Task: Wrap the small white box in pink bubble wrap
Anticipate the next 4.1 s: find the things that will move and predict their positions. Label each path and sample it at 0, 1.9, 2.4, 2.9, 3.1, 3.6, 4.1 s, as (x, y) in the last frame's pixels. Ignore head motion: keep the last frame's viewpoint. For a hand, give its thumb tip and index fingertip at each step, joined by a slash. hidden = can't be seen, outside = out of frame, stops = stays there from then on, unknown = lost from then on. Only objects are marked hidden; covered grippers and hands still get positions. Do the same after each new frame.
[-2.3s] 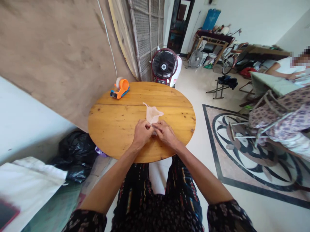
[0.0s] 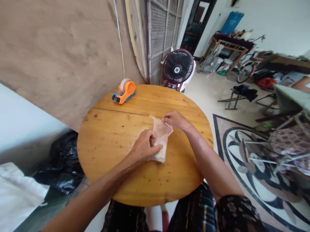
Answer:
left hand: (159, 145)/(155, 140) (162, 146)/(165, 130) (163, 146)/(162, 127) (162, 145)/(161, 128) (162, 146)/(164, 133) (162, 146)/(166, 137) (162, 145)/(166, 138)
right hand: (165, 121)/(164, 124) (166, 125)/(163, 122) (165, 126)/(164, 126) (166, 126)/(166, 127) (166, 126)/(167, 128) (168, 125)/(171, 124) (164, 128)/(168, 127)

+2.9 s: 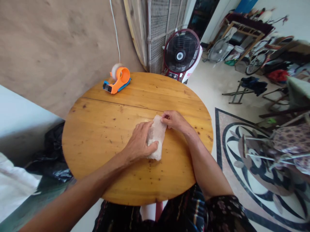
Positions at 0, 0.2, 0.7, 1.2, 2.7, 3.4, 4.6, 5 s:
left hand: (155, 142)/(155, 123) (155, 143)/(159, 129) (155, 143)/(161, 132) (155, 142)/(161, 134) (155, 143)/(158, 124) (154, 140)/(151, 134) (157, 147)/(156, 145) (154, 146)/(156, 144)
right hand: (162, 120)/(162, 122) (163, 121)/(163, 122) (165, 119)/(168, 118) (160, 122)/(165, 121) (158, 120)/(161, 122) (157, 117)/(158, 119) stops

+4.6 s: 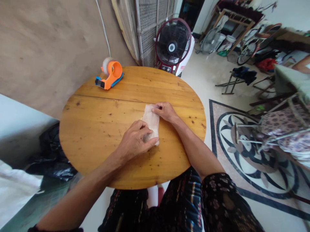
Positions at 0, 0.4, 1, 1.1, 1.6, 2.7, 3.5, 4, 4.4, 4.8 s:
pink bubble wrap: (152, 123) (152, 123) (152, 123) (152, 124) (152, 123) (151, 124) (151, 135) (146, 139) stops
left hand: (154, 136)/(153, 134) (151, 136)/(153, 133) (149, 142)/(151, 140) (148, 146)/(152, 141) (149, 144)/(151, 142) (145, 143)/(148, 142) (146, 142)/(151, 139) (144, 142)/(144, 134) (145, 143)/(150, 138) (143, 142)/(147, 141)
right hand: (153, 110)/(155, 112) (153, 110)/(155, 112) (153, 110)/(156, 112) (153, 110)/(156, 112) (152, 109)/(156, 111) (151, 109)/(155, 111) (151, 132)/(154, 134) (152, 145)/(148, 146) (153, 148)/(148, 147) (154, 149)/(148, 147)

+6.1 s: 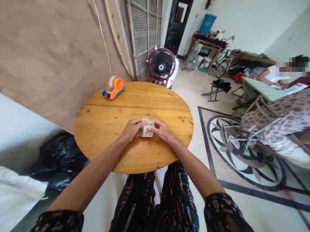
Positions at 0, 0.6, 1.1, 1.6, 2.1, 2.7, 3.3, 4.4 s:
left hand: (146, 123)/(149, 124) (146, 127)/(148, 120) (144, 125)/(143, 114) (145, 125)/(143, 114) (145, 125)/(142, 113) (147, 127)/(142, 112) (147, 126)/(142, 122) (146, 127)/(143, 124)
right hand: (148, 129)/(149, 124) (148, 129)/(148, 121) (147, 128)/(148, 121) (148, 128)/(151, 118) (148, 128)/(148, 123) (147, 128)/(148, 120) (148, 127)/(148, 122) (148, 130)/(148, 124)

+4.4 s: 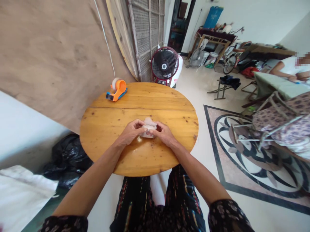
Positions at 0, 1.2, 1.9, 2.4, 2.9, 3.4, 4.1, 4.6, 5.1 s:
pink bubble wrap: (149, 128) (147, 130) (147, 129) (147, 129) (146, 130) (145, 131) (143, 132) (143, 131) (148, 131)
small white box: (149, 131) (147, 132) (147, 132) (147, 132) (147, 132) (145, 133) (143, 133) (144, 132) (147, 131)
right hand: (149, 132)/(150, 125) (149, 130)/(150, 125) (149, 131)/(149, 125) (149, 129)/(152, 121) (152, 121)/(150, 123) (150, 126)/(146, 129) (148, 134)/(144, 134) (149, 135)/(145, 130) (157, 146)/(153, 142)

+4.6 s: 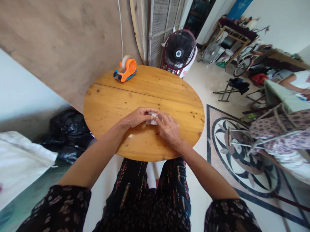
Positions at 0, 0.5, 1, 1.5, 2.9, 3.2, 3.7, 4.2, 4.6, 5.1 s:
small white box: (153, 120) (156, 119) (156, 118) (157, 116) stops
left hand: (156, 119)/(160, 113) (156, 118)/(159, 113) (157, 117)/(160, 111) (157, 113)/(160, 110) (156, 111)/(156, 107) (157, 112)/(155, 107) (158, 114)/(155, 104) (153, 108)/(153, 104) (152, 107)/(152, 103) (154, 111)/(154, 104)
right hand: (158, 123)/(153, 118) (164, 136)/(160, 131) (158, 125)/(163, 106) (157, 120)/(158, 109) (157, 120)/(159, 108) (156, 121)/(158, 108) (154, 121)/(158, 109) (155, 121)/(158, 108) (155, 122)/(160, 106) (157, 121)/(160, 107)

